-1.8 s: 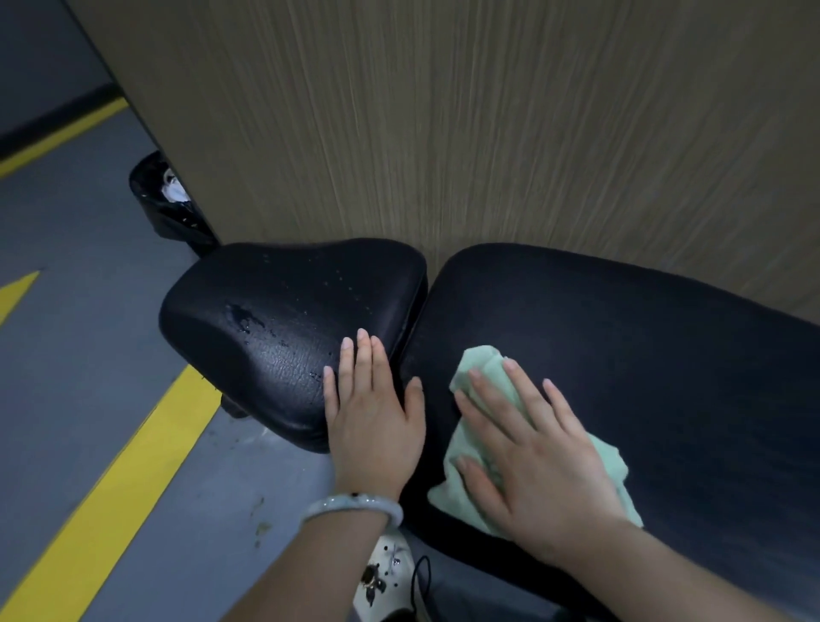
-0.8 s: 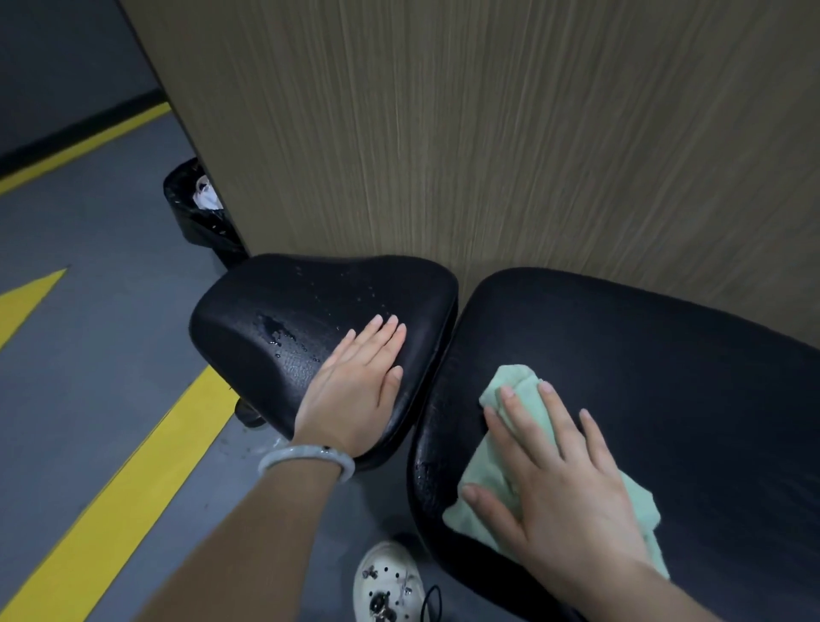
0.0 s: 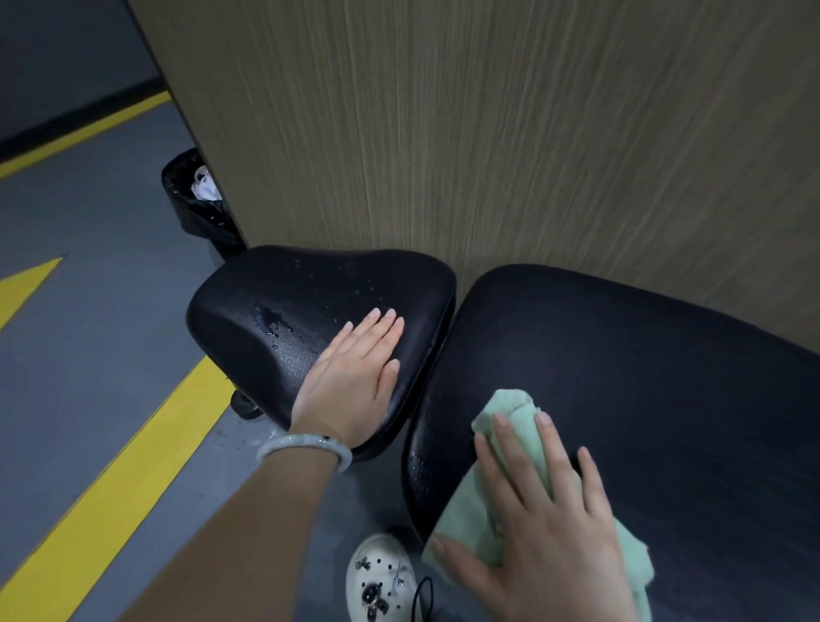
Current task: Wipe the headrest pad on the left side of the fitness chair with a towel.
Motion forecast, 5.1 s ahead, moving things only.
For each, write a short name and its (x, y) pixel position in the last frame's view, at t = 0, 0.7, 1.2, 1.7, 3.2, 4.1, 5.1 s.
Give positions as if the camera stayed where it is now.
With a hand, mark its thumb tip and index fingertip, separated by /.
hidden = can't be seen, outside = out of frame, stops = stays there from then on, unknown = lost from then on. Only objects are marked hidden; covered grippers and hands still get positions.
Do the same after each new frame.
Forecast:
light green towel: (528, 513) (490, 436) (495, 444) (489, 416) (476, 338) (402, 288) (392, 306)
left hand: (392, 354)/(397, 313) (394, 354)/(398, 314) (392, 353)/(398, 315) (392, 353)/(399, 312) (395, 355)/(396, 318) (369, 349)/(345, 311) (360, 344)/(328, 305)
right hand: (435, 541)/(482, 448) (412, 447)/(460, 386) (418, 449)/(467, 389) (418, 430)/(454, 373) (479, 303)/(470, 279) (364, 285)/(370, 258) (359, 316)/(357, 279)

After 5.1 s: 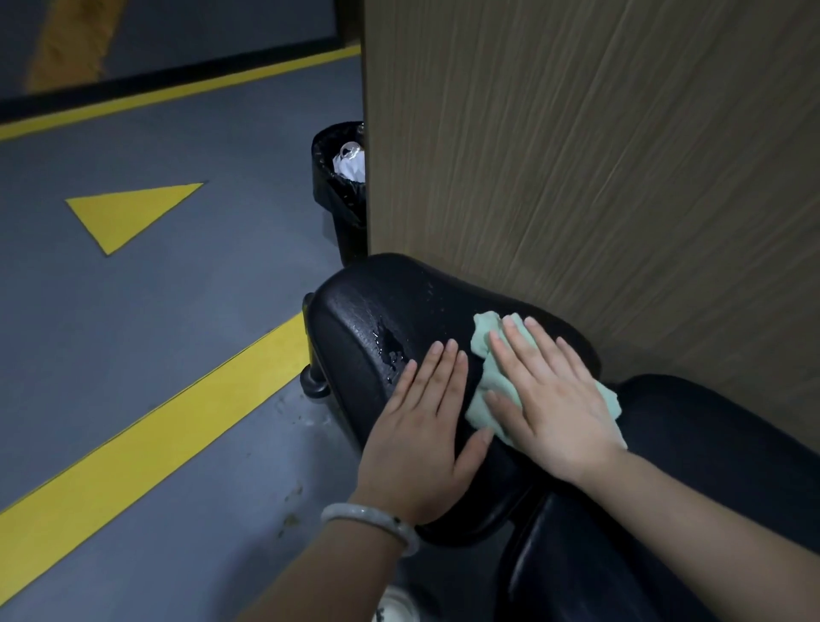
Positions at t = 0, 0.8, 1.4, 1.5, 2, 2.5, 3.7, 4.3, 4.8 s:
light green towel: (528, 385) (540, 378) (528, 382) (522, 383) (531, 371) (529, 383) (533, 400) (552, 371) (537, 398)
left hand: (484, 419)/(457, 355) (484, 422)/(467, 361) (483, 425)/(477, 380) (481, 426)/(475, 383) (486, 424)/(474, 362) (486, 416)/(459, 364) (474, 421)/(474, 361) (489, 417)/(474, 368) (470, 421)/(471, 373)
right hand: (491, 385)/(495, 335) (502, 375)/(512, 325) (517, 359)/(509, 318) (524, 371)/(515, 329) (498, 376)/(497, 327) (499, 377)/(501, 347) (532, 368)/(559, 332) (549, 340)/(574, 313) (539, 361)/(566, 331)

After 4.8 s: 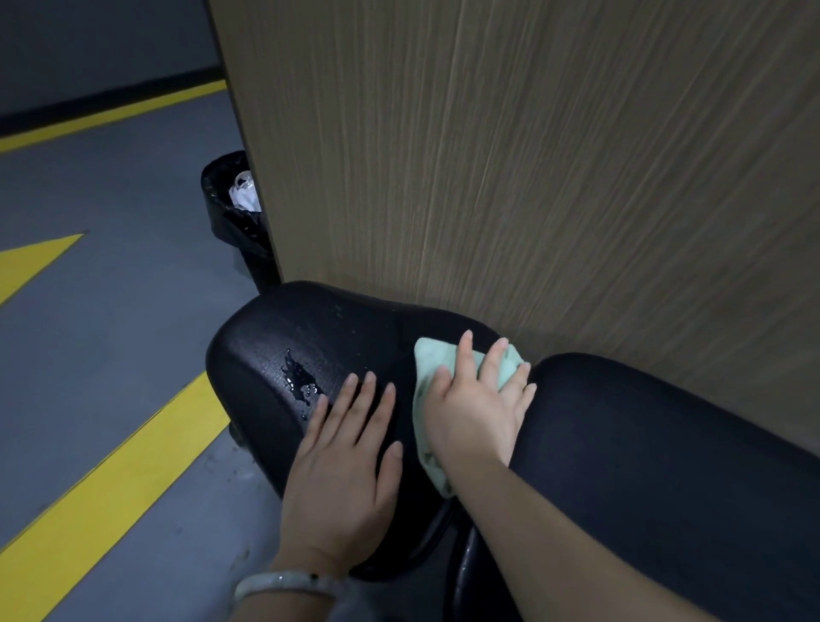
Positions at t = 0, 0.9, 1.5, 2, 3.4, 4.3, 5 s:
light green towel: (459, 400) (468, 394) (448, 433) (469, 383) (472, 388) (472, 393) (457, 423)
left hand: (393, 441)/(390, 390) (387, 436)/(387, 382) (383, 431)/(379, 377) stops
right hand: (453, 364)/(474, 329) (463, 365)/(481, 330) (437, 421)/(463, 375) (461, 364)/(483, 332) (454, 375)/(478, 335) (455, 380)/(478, 338) (443, 403)/(464, 355)

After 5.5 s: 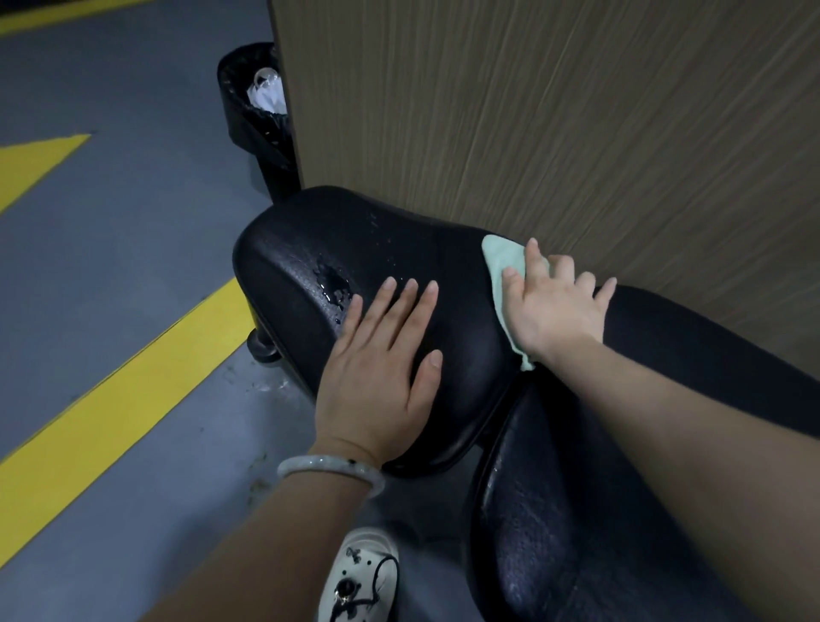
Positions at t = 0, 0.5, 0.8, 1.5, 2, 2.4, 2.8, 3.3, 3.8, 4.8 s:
light green towel: (523, 292) (502, 347) (494, 406) (543, 323) (529, 333) (527, 356) (533, 316) (518, 360) (521, 330) (500, 372)
right hand: (515, 267)/(537, 241) (484, 348)/(501, 306) (486, 418)/(486, 358) (505, 302)/(528, 249) (490, 322)/(503, 252) (485, 360)/(498, 276) (493, 306)/(496, 239) (479, 358)/(496, 280) (486, 308)/(500, 254) (467, 347)/(473, 295)

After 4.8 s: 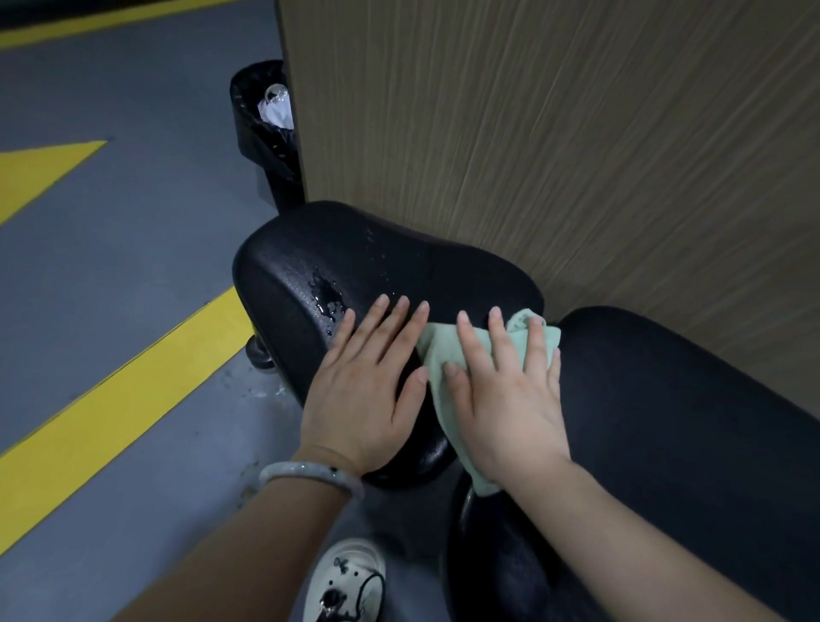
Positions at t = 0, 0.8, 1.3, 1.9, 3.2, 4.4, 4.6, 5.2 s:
light green towel: (484, 387) (440, 466) (424, 459) (431, 442) (474, 359) (491, 380) (486, 371) (499, 381)
left hand: (420, 362)/(417, 304) (413, 357)/(415, 301) (406, 357)/(412, 306) (404, 353)/(414, 304) (407, 351)/(415, 313) (409, 347)/(404, 301) (407, 352)/(406, 304) (416, 363)/(422, 315)
right hand: (452, 362)/(462, 312) (446, 421)/(489, 373) (423, 413)/(468, 386) (417, 466)/(493, 401) (444, 366)/(436, 320) (431, 375)/(455, 325) (431, 354)/(444, 308) (444, 374)/(459, 317)

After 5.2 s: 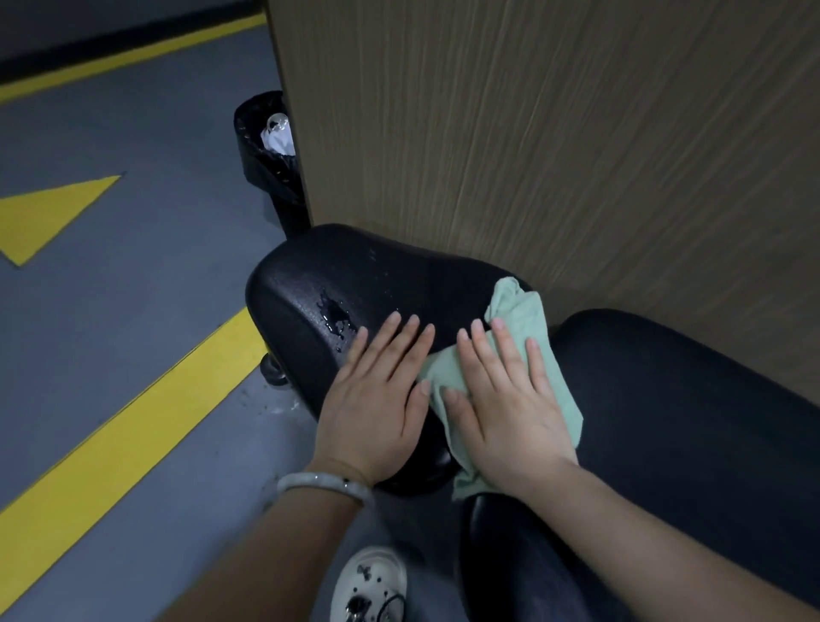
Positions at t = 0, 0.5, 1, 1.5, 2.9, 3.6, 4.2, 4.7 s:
light green towel: (502, 387) (520, 399) (508, 392) (501, 382) (501, 360) (474, 392) (422, 445) (417, 460)
left hand: (422, 374)/(426, 329) (508, 373)/(456, 306) (542, 393)/(519, 331) (568, 342)/(544, 284) (504, 287)/(486, 210) (555, 417)/(534, 352) (518, 463)/(484, 423) (515, 469)/(479, 433)
right hand: (449, 384)/(461, 328) (581, 414)/(580, 352) (581, 407)/(575, 351) (589, 398)/(579, 358) (597, 397)/(595, 353) (564, 401)/(576, 369) (578, 404)/(581, 351) (574, 404)/(587, 351)

